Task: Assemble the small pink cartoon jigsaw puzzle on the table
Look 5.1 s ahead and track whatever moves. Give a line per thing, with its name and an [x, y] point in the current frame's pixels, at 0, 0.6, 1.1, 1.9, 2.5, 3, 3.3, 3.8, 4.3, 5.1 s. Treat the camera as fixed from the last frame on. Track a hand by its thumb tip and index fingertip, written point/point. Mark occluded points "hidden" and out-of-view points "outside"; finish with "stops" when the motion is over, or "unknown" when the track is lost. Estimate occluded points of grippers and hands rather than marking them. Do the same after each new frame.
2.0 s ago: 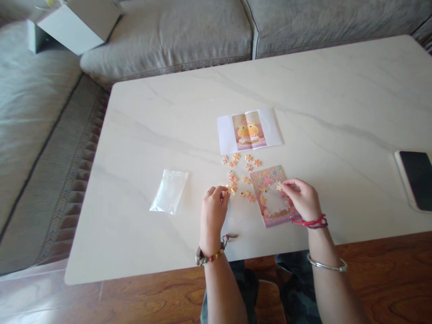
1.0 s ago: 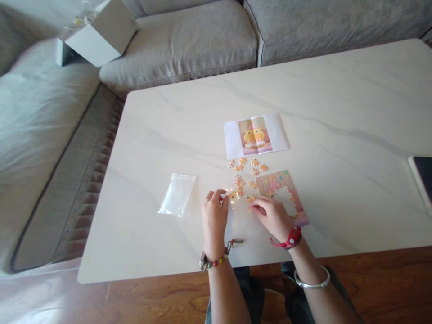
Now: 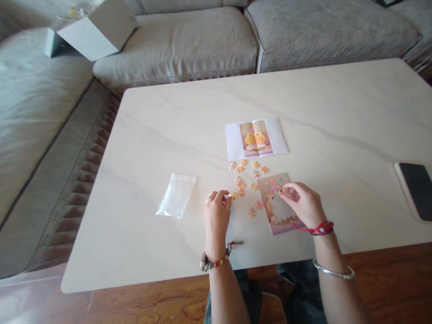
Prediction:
yellow-orange puzzle piece: [252, 212] [252, 212] [252, 212] [252, 212] [252, 213] [252, 214] [286, 193] [284, 192] [283, 192] hidden
left hand: [228, 198]/[230, 196] [237, 195]/[239, 193] [237, 195]/[238, 193] [235, 196]/[236, 194] [226, 198]/[228, 195] [230, 197]/[231, 195] stops
right hand: [282, 194]/[283, 191] [290, 198]/[286, 196] [293, 202]/[285, 198] [299, 195]/[290, 192] [257, 216]/[251, 211] [257, 215]/[252, 215] [294, 193]/[290, 188] [288, 192]/[286, 194] [291, 194]/[281, 197] [269, 201]/[262, 197]

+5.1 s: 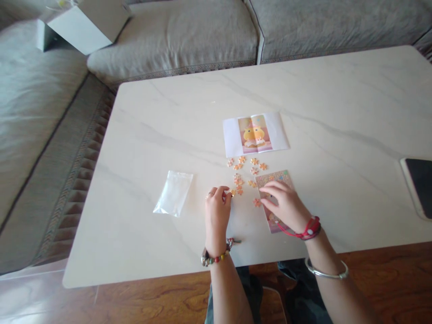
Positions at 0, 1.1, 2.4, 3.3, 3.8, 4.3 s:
yellow puzzle piece: [232, 193] [253, 201] [279, 189] [277, 191] [276, 192] [279, 192]
left hand: [228, 194]/[230, 191] [248, 200]/[249, 203] [261, 198]/[262, 187] stops
right hand: [267, 199]/[260, 195] [261, 202]/[257, 203] [288, 190]/[282, 188] [284, 191]/[278, 190] [283, 193]/[279, 193] [283, 195]/[281, 194]

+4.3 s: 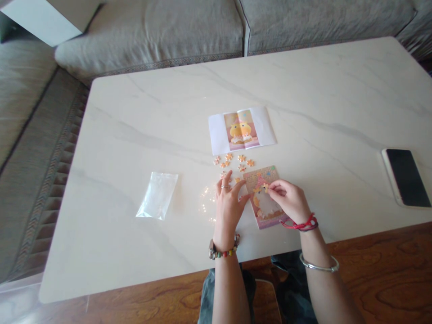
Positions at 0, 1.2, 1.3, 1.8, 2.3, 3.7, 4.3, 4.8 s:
orange and cream puzzle piece: [242, 158] [242, 158] [242, 158] [242, 158] [242, 158] [242, 158] [242, 158] [264, 186]
left hand: [248, 194]/[246, 183] [247, 195]/[245, 183] [247, 195]/[245, 183] [247, 195]/[245, 182] [246, 195]/[245, 182] [221, 180]/[222, 176] [241, 160]/[240, 157] [263, 188]/[262, 188]
right hand: [270, 191]/[268, 190] [264, 192]/[263, 198] [264, 193]/[264, 198] [265, 193]/[262, 196] [262, 193]/[260, 198] [295, 176]/[292, 178] [293, 175]/[288, 176] [285, 187]/[279, 188]

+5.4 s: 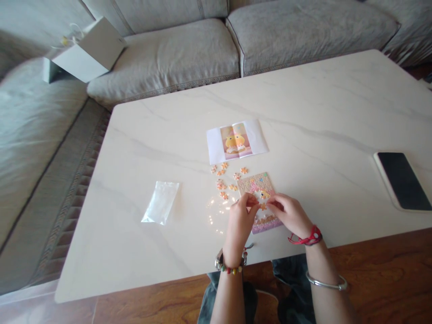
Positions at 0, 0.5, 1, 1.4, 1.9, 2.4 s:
orange and cream puzzle piece: [263, 206] [262, 193] [259, 193] stops
left hand: [257, 206]/[257, 204] [243, 199]/[245, 194] stops
right hand: [268, 204]/[267, 206] [269, 193]/[266, 196] [262, 194]/[259, 193] [266, 192]/[262, 191] [264, 194]/[258, 189] [262, 196]/[260, 195]

